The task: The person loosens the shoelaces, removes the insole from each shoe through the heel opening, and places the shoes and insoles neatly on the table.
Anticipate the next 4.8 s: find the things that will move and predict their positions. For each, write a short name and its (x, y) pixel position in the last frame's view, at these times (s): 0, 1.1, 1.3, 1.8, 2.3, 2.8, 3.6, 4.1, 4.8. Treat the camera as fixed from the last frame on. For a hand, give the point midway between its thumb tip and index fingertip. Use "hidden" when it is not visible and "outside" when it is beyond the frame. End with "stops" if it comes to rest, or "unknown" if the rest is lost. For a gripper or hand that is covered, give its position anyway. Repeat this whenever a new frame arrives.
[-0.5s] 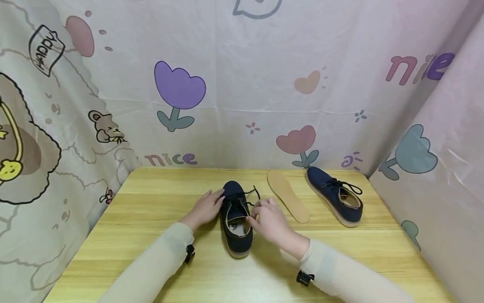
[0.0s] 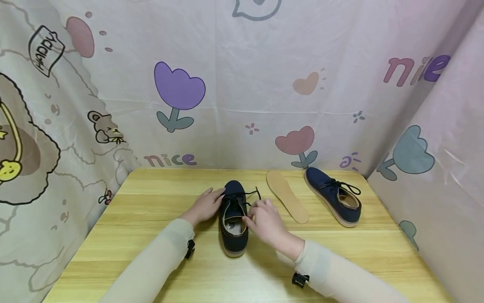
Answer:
navy lace-up shoe: (234, 218) (236, 218) (236, 218) (235, 218) (234, 218) (227, 217) (201, 215) (185, 216) (160, 217)
left hand: (218, 194) (225, 198) (230, 199) (241, 204) (239, 203) (230, 203) (202, 201) (186, 202) (160, 202)
right hand: (240, 223) (251, 221) (254, 221) (260, 220) (268, 215) (278, 208) (299, 195) (312, 186) (328, 179)

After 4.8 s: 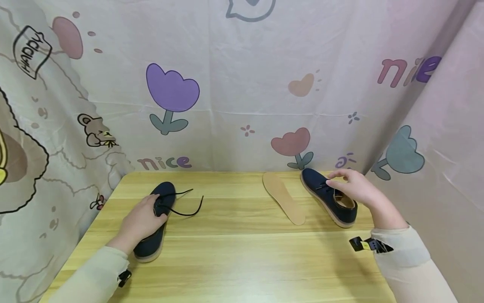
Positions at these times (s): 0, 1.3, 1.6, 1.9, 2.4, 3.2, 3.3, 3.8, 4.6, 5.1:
navy lace-up shoe: (154, 221) (126, 219) (124, 219) (122, 218) stops
left hand: (155, 206) (125, 205) (123, 204) (122, 203) (122, 202) (128, 197) (129, 197) (139, 197) (159, 200) (166, 201)
right hand: (324, 181) (336, 175) (337, 177) (339, 179) (337, 182) (336, 184) (335, 184) (332, 187) (328, 191) (328, 193)

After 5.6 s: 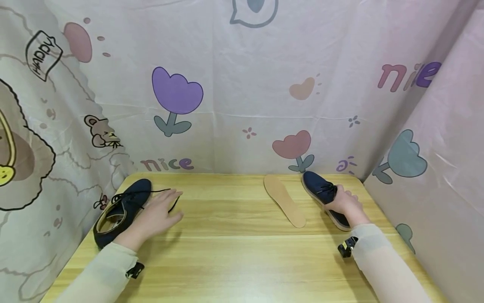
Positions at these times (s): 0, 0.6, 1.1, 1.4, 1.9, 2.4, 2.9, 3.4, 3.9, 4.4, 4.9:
navy lace-up shoe: (329, 200) (329, 200) (330, 201) (330, 203) (327, 203) (321, 202) (312, 201) (302, 201) (295, 202) (286, 204) (280, 207)
black shoelace: (330, 189) (329, 187) (331, 189) (332, 190) (330, 190) (324, 189) (315, 188) (305, 188) (297, 189) (289, 192) (282, 196)
left hand: (176, 203) (185, 204) (194, 203) (199, 202) (207, 201) (214, 195) (219, 192) (229, 192) (238, 195) (247, 195) (251, 197)
right hand: (329, 199) (330, 197) (332, 198) (334, 199) (331, 198) (325, 197) (315, 197) (305, 198) (297, 200) (289, 201) (282, 205)

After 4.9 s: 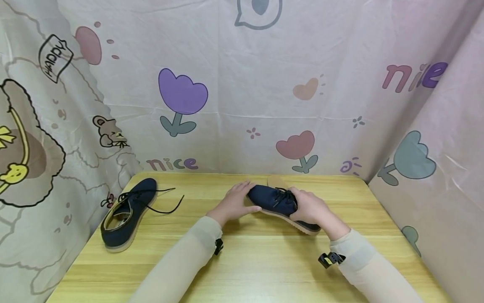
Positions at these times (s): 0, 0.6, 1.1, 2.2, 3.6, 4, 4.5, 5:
navy lace-up shoe: (284, 207) (277, 209) (270, 212) (258, 223) (252, 231) stops
black shoelace: (285, 196) (277, 199) (270, 202) (258, 215) (252, 224) stops
left hand: (254, 197) (250, 200) (244, 204) (230, 219) (224, 229) stops
right hand: (286, 205) (279, 208) (272, 211) (259, 223) (252, 232) (256, 228) (268, 225) (269, 227)

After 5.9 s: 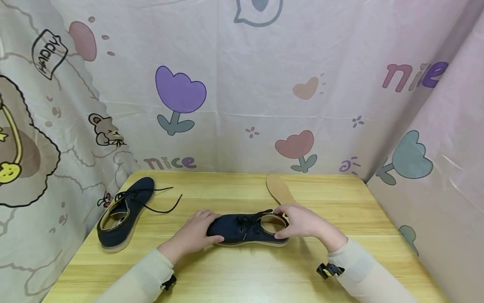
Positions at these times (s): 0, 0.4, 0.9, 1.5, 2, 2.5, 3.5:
black shoelace: (248, 221) (247, 221) (247, 221) (246, 221) (247, 221) (246, 220) (250, 211)
right hand: (271, 227) (269, 227) (269, 217) (254, 215) (241, 221) (241, 221) (240, 189)

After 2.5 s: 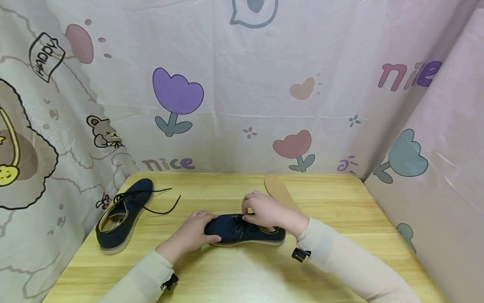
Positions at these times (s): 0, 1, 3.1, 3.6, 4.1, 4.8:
black shoelace: (244, 220) (248, 211) (241, 219) (240, 221) (242, 218) (248, 209)
right hand: (239, 220) (238, 189) (240, 227) (238, 227) (237, 215) (238, 182)

